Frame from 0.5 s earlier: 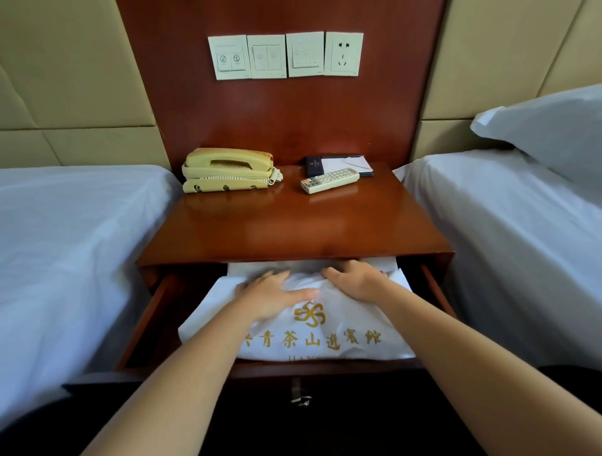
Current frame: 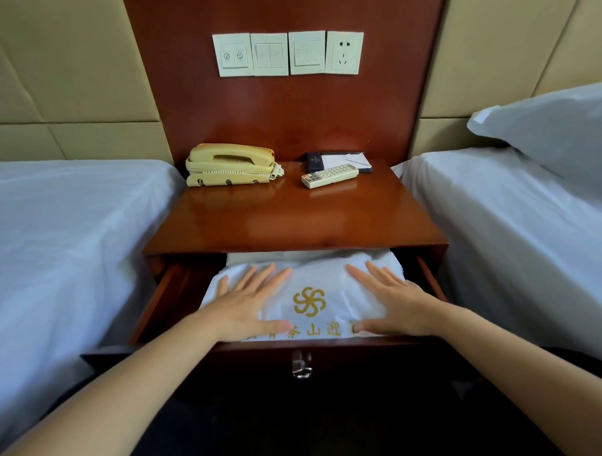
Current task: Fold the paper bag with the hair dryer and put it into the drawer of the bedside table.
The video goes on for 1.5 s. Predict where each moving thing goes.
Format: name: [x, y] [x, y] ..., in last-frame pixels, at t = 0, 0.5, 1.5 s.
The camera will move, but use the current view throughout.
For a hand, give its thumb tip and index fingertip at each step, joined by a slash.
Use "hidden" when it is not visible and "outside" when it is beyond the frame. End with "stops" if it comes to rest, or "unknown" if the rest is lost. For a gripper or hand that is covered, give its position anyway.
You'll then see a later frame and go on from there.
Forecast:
white bag with gold logo: [307, 301] [304, 282] hidden
dark wooden drawer with metal ring pull: [300, 357] [300, 333] [298, 272]
left hand: [293, 327]/[291, 268] [258, 289]/[258, 266] [292, 255]/[279, 242]
right hand: [353, 330]/[348, 263] [352, 293]/[349, 262] [316, 259]/[329, 242]

